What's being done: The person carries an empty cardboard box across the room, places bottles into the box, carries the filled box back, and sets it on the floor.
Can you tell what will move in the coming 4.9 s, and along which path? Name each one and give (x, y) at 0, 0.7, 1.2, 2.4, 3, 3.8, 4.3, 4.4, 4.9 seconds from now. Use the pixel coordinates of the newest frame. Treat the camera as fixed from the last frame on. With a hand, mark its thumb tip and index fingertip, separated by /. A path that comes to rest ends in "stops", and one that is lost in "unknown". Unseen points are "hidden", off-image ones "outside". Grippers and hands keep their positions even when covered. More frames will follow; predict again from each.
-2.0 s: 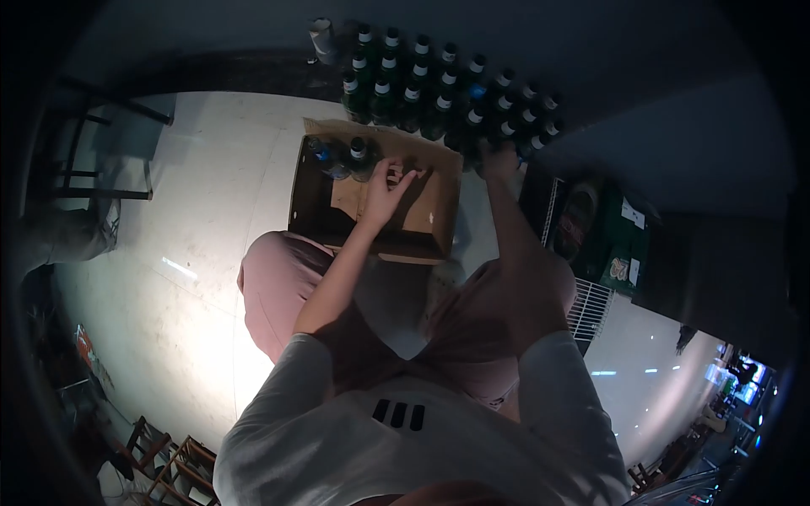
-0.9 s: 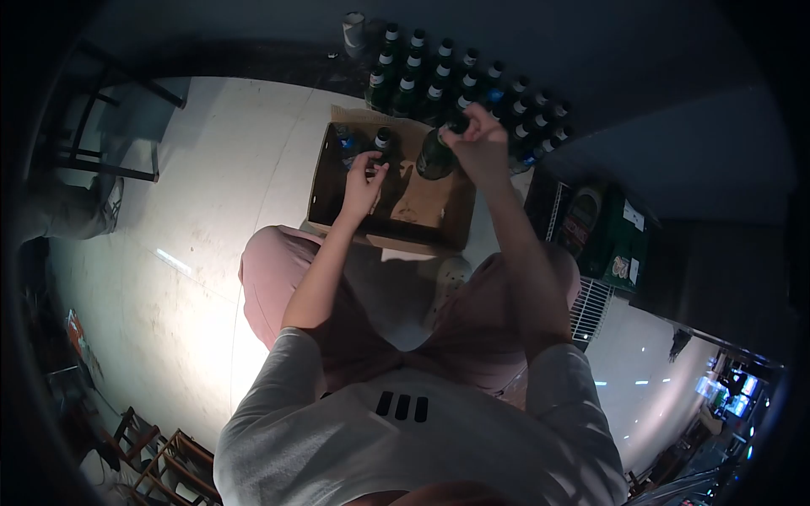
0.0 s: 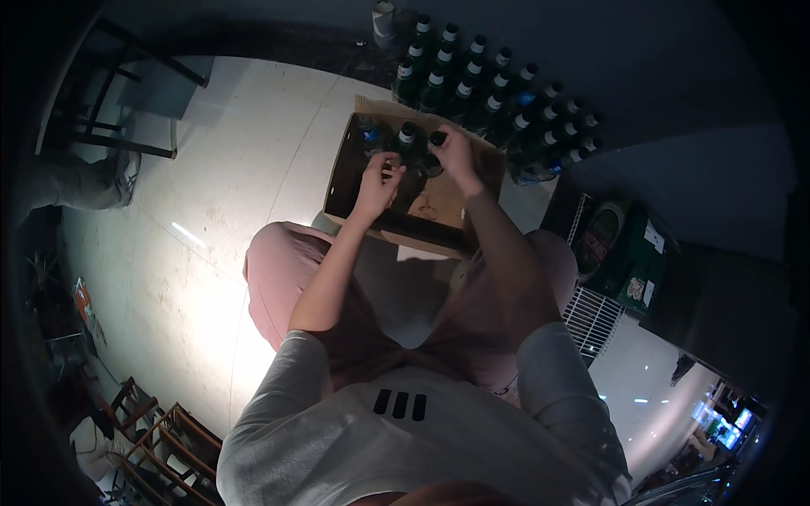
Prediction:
clear bottle with blue label: (537, 172) (537, 172) (549, 171) (532, 208) (569, 176) (461, 174) (467, 166) (470, 166) (474, 162)
left hand: (404, 168)/(398, 157) (465, 197)/(463, 183) (461, 196)/(459, 185) (444, 208)/(442, 197) (434, 203)/(432, 190) (415, 199)/(411, 186) (431, 202)/(425, 189) (432, 199)/(429, 186) (455, 195)/(451, 182)
right hand: (430, 145)/(436, 134) (550, 161)/(564, 164) (556, 159)/(567, 159) (549, 200)/(556, 201) (589, 158)/(599, 163) (466, 166)/(478, 157) (465, 158)/(474, 148) (473, 161)/(483, 148) (562, 166)/(572, 172)

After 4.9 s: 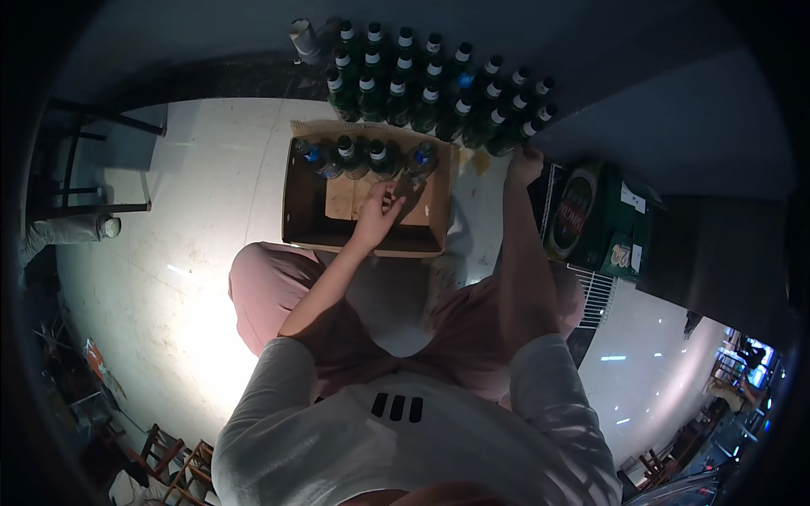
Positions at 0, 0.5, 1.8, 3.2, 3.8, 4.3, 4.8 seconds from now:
green beer bottle: (513, 139) (510, 137) (404, 196) (423, 191) stops
green beer bottle: (483, 129) (483, 129) (483, 129) (483, 129) (498, 131) (465, 143) (370, 195)
left hand: (402, 199)/(396, 187) (405, 199)/(398, 185) (365, 214)/(361, 201) (404, 189)/(399, 178) (391, 198)/(387, 185) (352, 198)/(347, 186) (329, 206)/(324, 194)
right hand: (516, 143)/(528, 147) (522, 122)/(533, 120) (398, 192)/(415, 191) (490, 113)/(503, 111) (507, 108)/(517, 109) (490, 107)/(517, 138) (364, 183)/(381, 175)

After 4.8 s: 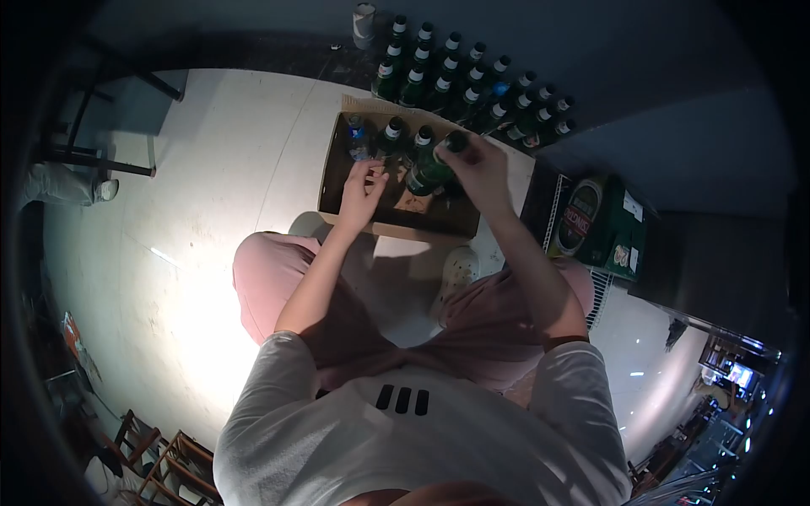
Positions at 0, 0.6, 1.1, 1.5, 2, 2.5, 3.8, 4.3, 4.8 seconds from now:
green beer bottle: (487, 119) (487, 119) (487, 119) (487, 119) (490, 120) (517, 140) (379, 163) (394, 164) (394, 164)
left hand: (386, 176)/(381, 165) (396, 177)/(391, 166) (407, 173)/(401, 162) (413, 163)/(409, 157) (411, 160)/(408, 154) (395, 162)/(394, 155) (371, 176)/(364, 159) (384, 165)/(376, 151) (460, 120)/(452, 105)
right hand: (441, 153)/(454, 149) (419, 176)/(423, 161) (443, 143)/(460, 135) (496, 118)/(504, 121) (495, 108)/(502, 108) (522, 120)/(532, 119) (377, 165)/(384, 158) (396, 167)/(407, 149) (468, 95)/(478, 95)

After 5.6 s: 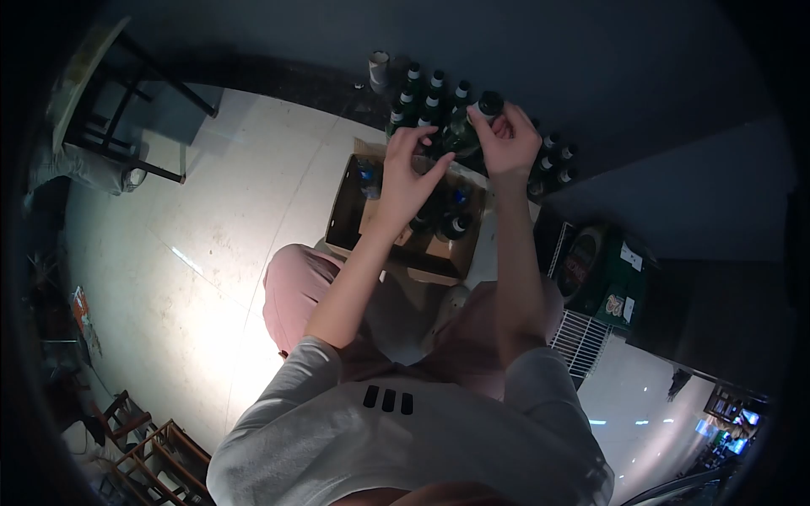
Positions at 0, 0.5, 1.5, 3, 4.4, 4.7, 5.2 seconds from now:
green beer bottle: (466, 129) (365, 172) (365, 197) hidden (354, 200) stops
green beer bottle: (443, 144) (443, 144) (442, 147) (397, 193) (346, 225) hidden hidden
left hand: (448, 156)/(435, 131) (379, 181)/(369, 158) (372, 199)/(364, 188) (374, 218)/(368, 184) (357, 229)/(339, 208) (389, 208)/(374, 189) (381, 217)/(372, 201)
right hand: (474, 112)/(491, 108) (365, 177)/(371, 158) (441, 141)/(459, 133) (379, 203)/(398, 192) (415, 165)/(423, 160) (420, 133)/(434, 122) (414, 123)/(422, 121)

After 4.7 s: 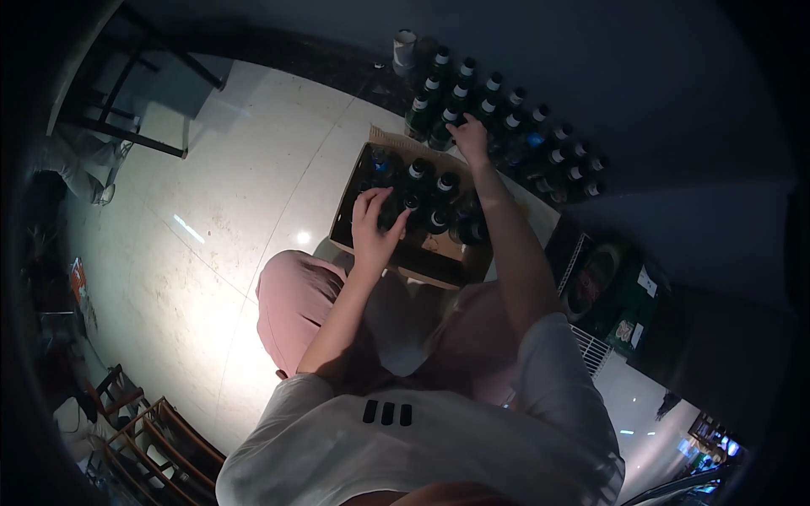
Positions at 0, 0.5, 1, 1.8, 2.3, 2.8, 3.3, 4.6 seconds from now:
green beer bottle: (443, 130) (443, 131) (472, 126) (403, 248) (401, 239) (398, 237) hidden (402, 234)
green beer bottle: (418, 120) (418, 120) (418, 120) (418, 120) (418, 120) (418, 120) (419, 119) (462, 267)
left hand: (406, 214)/(390, 191) (396, 222)/(388, 204) (414, 193)/(400, 165) (410, 255)/(407, 233) (407, 247)/(407, 228) (395, 252)/(391, 227) (400, 224)/(397, 203) (467, 277)/(468, 246)
right hand: (446, 125)/(462, 115) (439, 114)/(448, 112) (478, 102)/(493, 88) (419, 260)/(420, 220) (435, 238)/(439, 195) (434, 136)/(448, 123) (413, 103)/(421, 92) (492, 279)/(490, 240)

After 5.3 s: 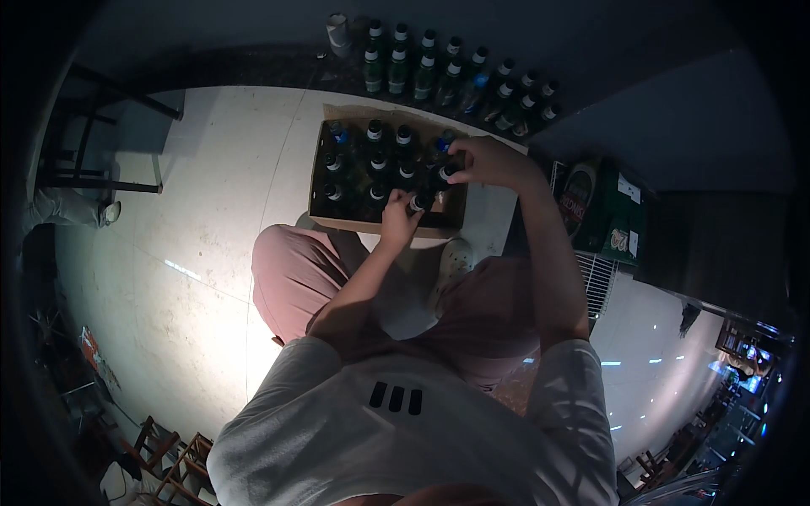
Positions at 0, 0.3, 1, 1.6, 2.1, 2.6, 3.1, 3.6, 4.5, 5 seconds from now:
green beer bottle: (495, 104) (495, 104) (495, 104) (496, 103) (538, 110) (443, 185) (438, 205) stops
left hand: (420, 212)/(417, 196) (409, 211)/(403, 192) (445, 166)/(440, 149) (427, 173)/(420, 158) (417, 173)/(411, 155) (450, 198)/(452, 165) (440, 216)/(442, 191) (371, 221)/(366, 207) (322, 168)/(316, 171) (318, 177)/(311, 175)
right hand: (452, 181)/(454, 154) (455, 168)/(459, 147) (497, 107)/(505, 104) (498, 88)/(502, 81) (535, 83)/(544, 96) (449, 189)/(461, 171) (437, 205)/(446, 192) (441, 214)/(439, 194) (458, 174)/(466, 179) (460, 177)/(467, 179)

